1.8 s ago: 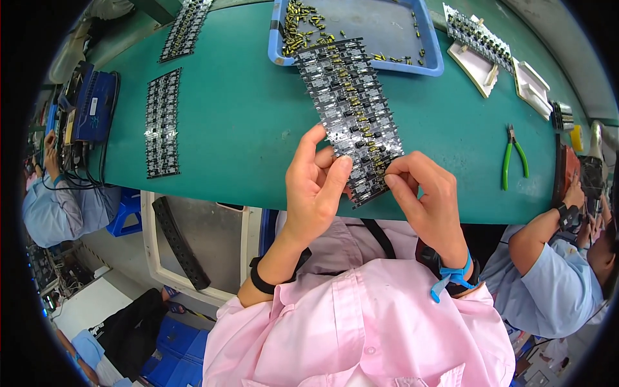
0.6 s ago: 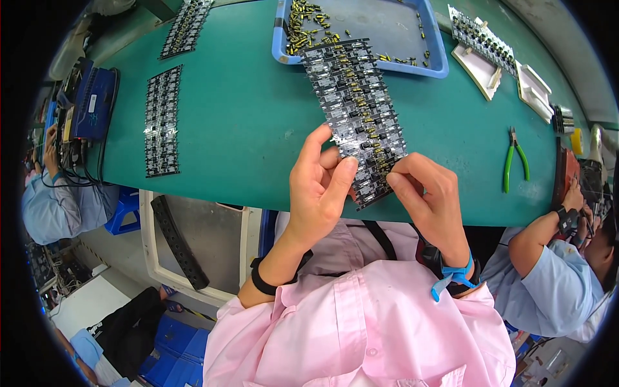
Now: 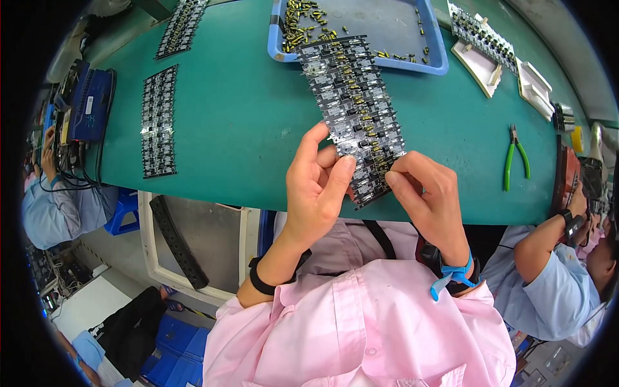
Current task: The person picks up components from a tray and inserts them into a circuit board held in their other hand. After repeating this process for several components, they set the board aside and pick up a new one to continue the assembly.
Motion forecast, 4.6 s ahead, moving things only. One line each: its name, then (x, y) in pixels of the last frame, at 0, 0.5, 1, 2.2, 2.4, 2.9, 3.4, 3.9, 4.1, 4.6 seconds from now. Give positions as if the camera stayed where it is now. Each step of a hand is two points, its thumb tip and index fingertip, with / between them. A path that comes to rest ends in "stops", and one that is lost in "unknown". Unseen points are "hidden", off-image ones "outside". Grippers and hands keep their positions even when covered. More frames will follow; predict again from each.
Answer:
black circuit board panel with yellow capacitors: (355, 118) (355, 117) (358, 117) (353, 110) (354, 113) (352, 122) (363, 132) (375, 134) stops

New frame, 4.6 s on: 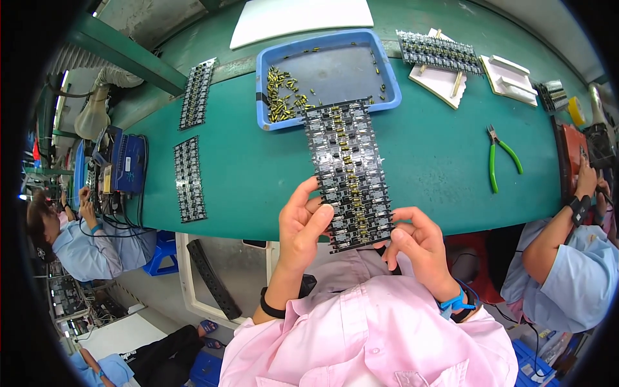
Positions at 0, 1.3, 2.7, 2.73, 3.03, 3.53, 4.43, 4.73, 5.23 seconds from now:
black circuit board panel with yellow capacitors: (348, 175) (361, 163) (514, 81) stops
black circuit board panel: (189, 180) (189, 180) (192, 182) (190, 183) (184, 190) (312, 190) (308, 195) (314, 192) (322, 192)
small black and yellow capacitor: hidden hidden hidden hidden hidden hidden hidden (327, 80) (344, 118)
left hand: (328, 207)/(324, 176) (350, 187)/(340, 157) (198, 165)/(174, 156) (198, 165)/(173, 156) (181, 180)/(157, 169) (300, 197)/(263, 163) (275, 201)/(278, 215) (281, 200)/(284, 213) (292, 202)/(292, 204)
right hand: (396, 233)/(390, 219) (427, 205)/(414, 191) (537, 104)/(533, 103) (538, 104)/(533, 104) (549, 123)/(542, 119) (322, 234)/(334, 227) (291, 107)/(289, 96) (330, 71)/(332, 73) (354, 118)/(350, 119)

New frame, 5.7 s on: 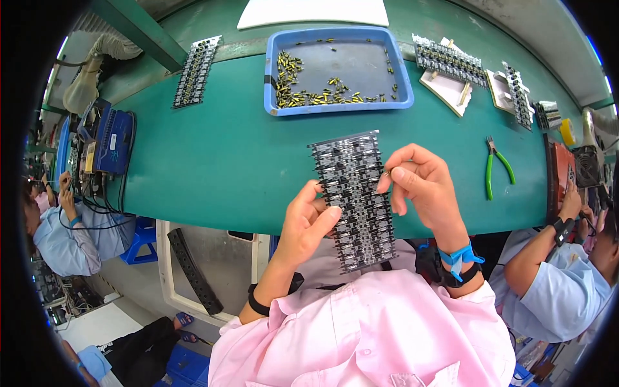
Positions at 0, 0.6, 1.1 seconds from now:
small black and yellow capacitor: (387, 171) (374, 144) (368, 141)
left hand: (340, 204)/(339, 191) (341, 191)/(343, 184) (338, 192)/(342, 180)
right hand: (398, 167)/(392, 165) (384, 145)/(384, 143) (377, 141)/(378, 139)

